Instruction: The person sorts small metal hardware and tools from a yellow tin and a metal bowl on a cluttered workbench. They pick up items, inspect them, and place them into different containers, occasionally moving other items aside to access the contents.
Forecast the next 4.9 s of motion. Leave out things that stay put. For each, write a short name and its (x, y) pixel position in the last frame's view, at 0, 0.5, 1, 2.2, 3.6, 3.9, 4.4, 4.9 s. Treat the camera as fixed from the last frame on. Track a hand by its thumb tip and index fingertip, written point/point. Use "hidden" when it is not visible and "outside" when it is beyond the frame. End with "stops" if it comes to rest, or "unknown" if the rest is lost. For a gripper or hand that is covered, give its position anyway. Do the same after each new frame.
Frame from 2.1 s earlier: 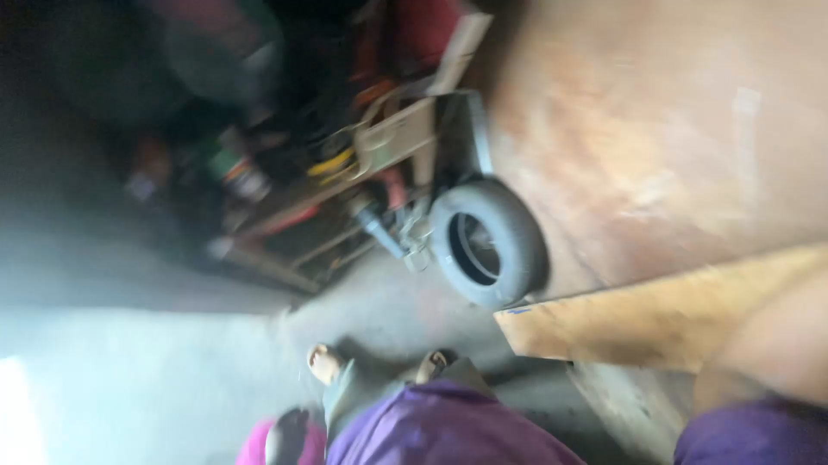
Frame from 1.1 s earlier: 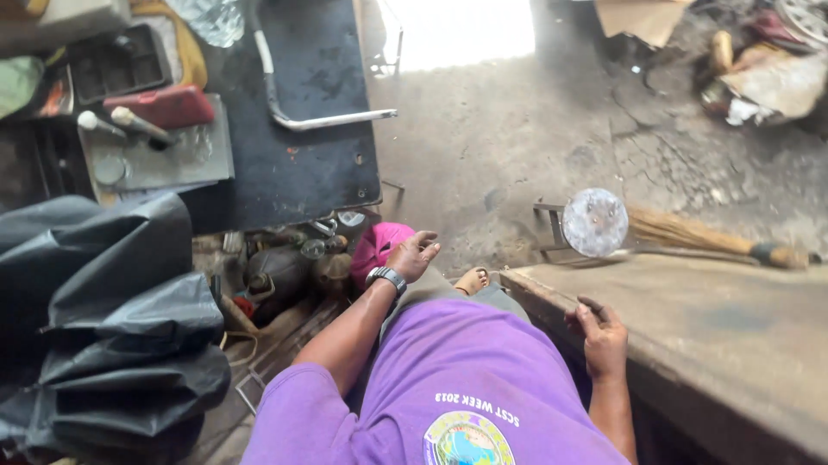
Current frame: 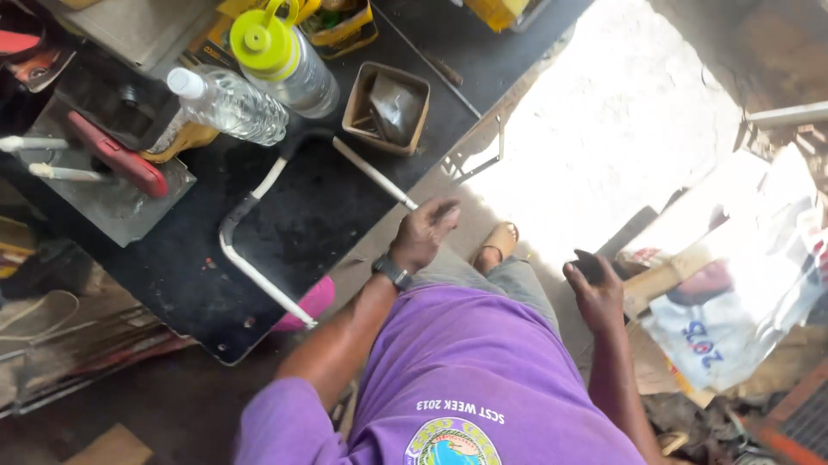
long yellow box: (498, 10) (498, 10) outside (406, 78) (415, 57) stops
square yellow tin: (386, 110) (386, 110) (386, 110) (353, 164) (418, 74) (420, 72) (413, 47) (411, 44)
small silvery plastic packet: (393, 106) (393, 106) (393, 106) (393, 106) (444, 36) (455, 10) outside outside
left hand: (457, 212)/(460, 199) (490, 136)/(488, 127) (488, 104)/(480, 97) (383, 161)/(389, 163) (466, 82)/(460, 81) (489, 84)/(467, 77) (462, 61)/(459, 60) (457, 76)/(463, 62)
right hand: (565, 263)/(574, 247) (484, 39)/outside (511, 5)/outside (488, 91)/(460, 35) (462, 24)/(460, 0) (440, 58)/(420, 34) outside outside

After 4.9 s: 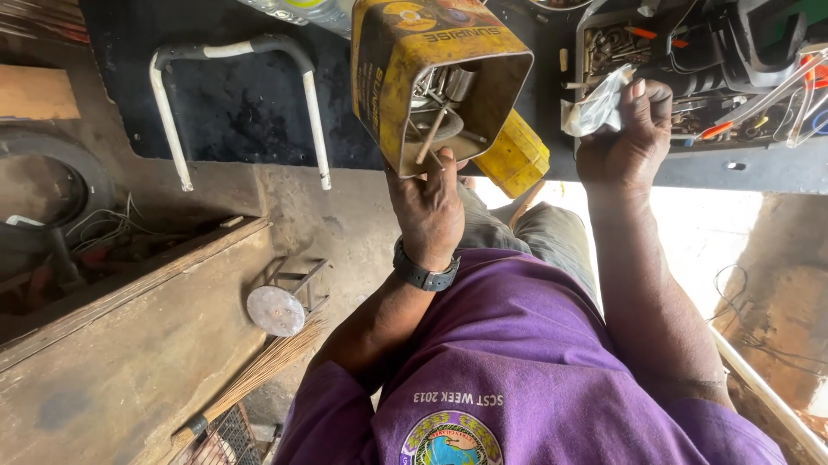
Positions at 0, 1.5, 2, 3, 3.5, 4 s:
square yellow tin: (440, 88) (441, 156) (428, 138) (371, 150) (347, 122) (347, 110)
small silvery plastic packet: (598, 103) (529, 88) (549, 92) (401, 164) (355, 108) (346, 93)
left hand: (442, 157)/(448, 159) (401, 130)/(389, 87) (417, 94)/(400, 62) (338, 130)/(331, 120) (315, 125)/(320, 134) (321, 132)/(327, 131)
right hand: (630, 82)/(638, 105) (559, 79)/(563, 86) (579, 85)/(585, 89) (413, 136)/(414, 126) (383, 115)/(379, 94) (526, 10)/outside

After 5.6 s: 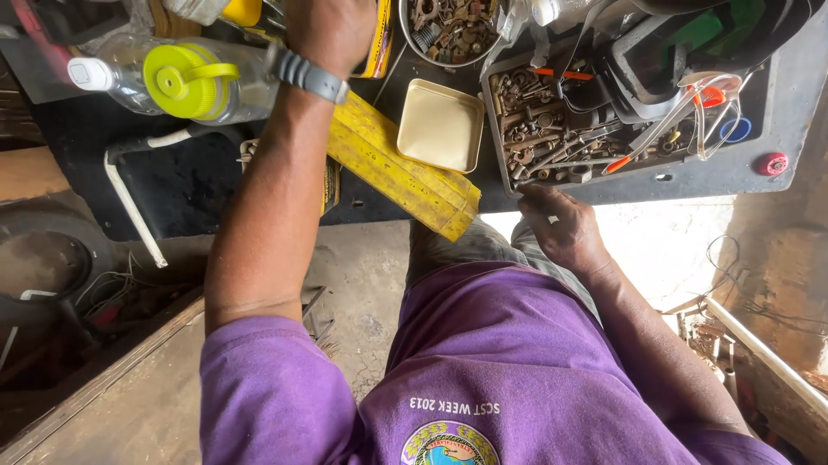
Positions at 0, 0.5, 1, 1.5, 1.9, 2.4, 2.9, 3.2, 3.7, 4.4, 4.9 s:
crumpled printed plastic wrapper: hidden (428, 84) (376, 88) (375, 84) (374, 82) (371, 80) (365, 78) (372, 78) (386, 88) (431, 99) (389, 34)
right hand: (517, 206)/(515, 187) (480, 113)/(479, 92) (421, 164)/(422, 150) (463, 102)/(470, 56) (450, 85)/(449, 59) (453, 134)/(449, 118) (512, 61)/(502, 49) (478, 143)/(468, 126) (456, 226)/(453, 170) (465, 175)/(470, 152) (414, 35)/(413, 23)

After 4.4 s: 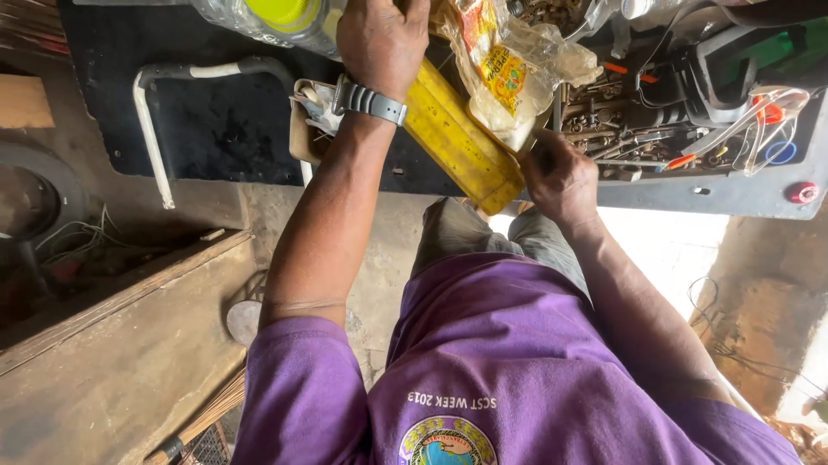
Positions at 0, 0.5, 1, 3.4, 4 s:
crumpled printed plastic wrapper: (507, 71) (464, 6) hidden (478, 96) (478, 96)
left hand: outside outside outside outside/(779, 435) (295, 288)/(309, 277)
right hand: (526, 153)/(533, 131) (496, 8)/outside unknown

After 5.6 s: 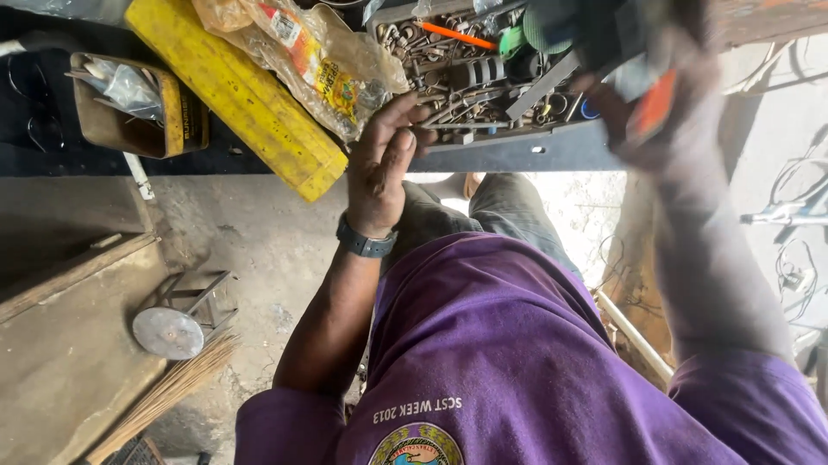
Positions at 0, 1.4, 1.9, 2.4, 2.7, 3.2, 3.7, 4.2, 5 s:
flat metal file: (543, 85) (543, 85) (543, 85) (543, 85) (543, 85) (575, 116) (561, 170) (542, 122) (567, 79)
green sanding disc: (546, 28) (546, 28) (546, 28) (546, 28) (546, 28) (546, 28) (546, 28) (546, 28) (553, 68)
left hand: (400, 137)/(408, 100) (300, 89)/(259, 56) (294, 77)/(251, 49) (279, 81)/(242, 44) (273, 89)/(239, 48) (270, 80)/(234, 46) (266, 72)/(213, 42) (266, 71)/(205, 42) (273, 86)/(238, 47)

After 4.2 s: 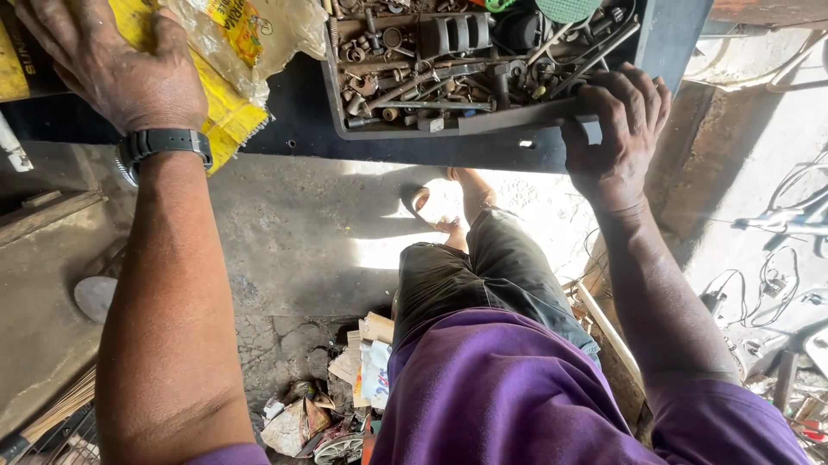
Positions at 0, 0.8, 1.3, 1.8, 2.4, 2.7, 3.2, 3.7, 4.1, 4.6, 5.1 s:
long yellow box: (162, 45) (162, 45) (162, 45) (162, 45) (162, 45) (162, 45) (162, 45) (162, 45) (162, 45) (123, 27) (105, 33)
crumpled printed plastic wrapper: (252, 36) (252, 36) (252, 36) (252, 36) outside outside stops
flat metal file: (530, 116) (571, 75) stops
green sanding disc: (569, 8) (552, 45) (541, 30) stops
left hand: (168, 13)/outside (169, 36)/outside (164, 37)/outside (150, 46)/outside outside outside outside outside (101, 10)/outside (154, 55)/(31, 43) (43, 60)/outside
right hand: (565, 114)/(581, 94) (537, 65)/(553, 22) (532, 5)/outside outside outside outside outside outside outside outside outside

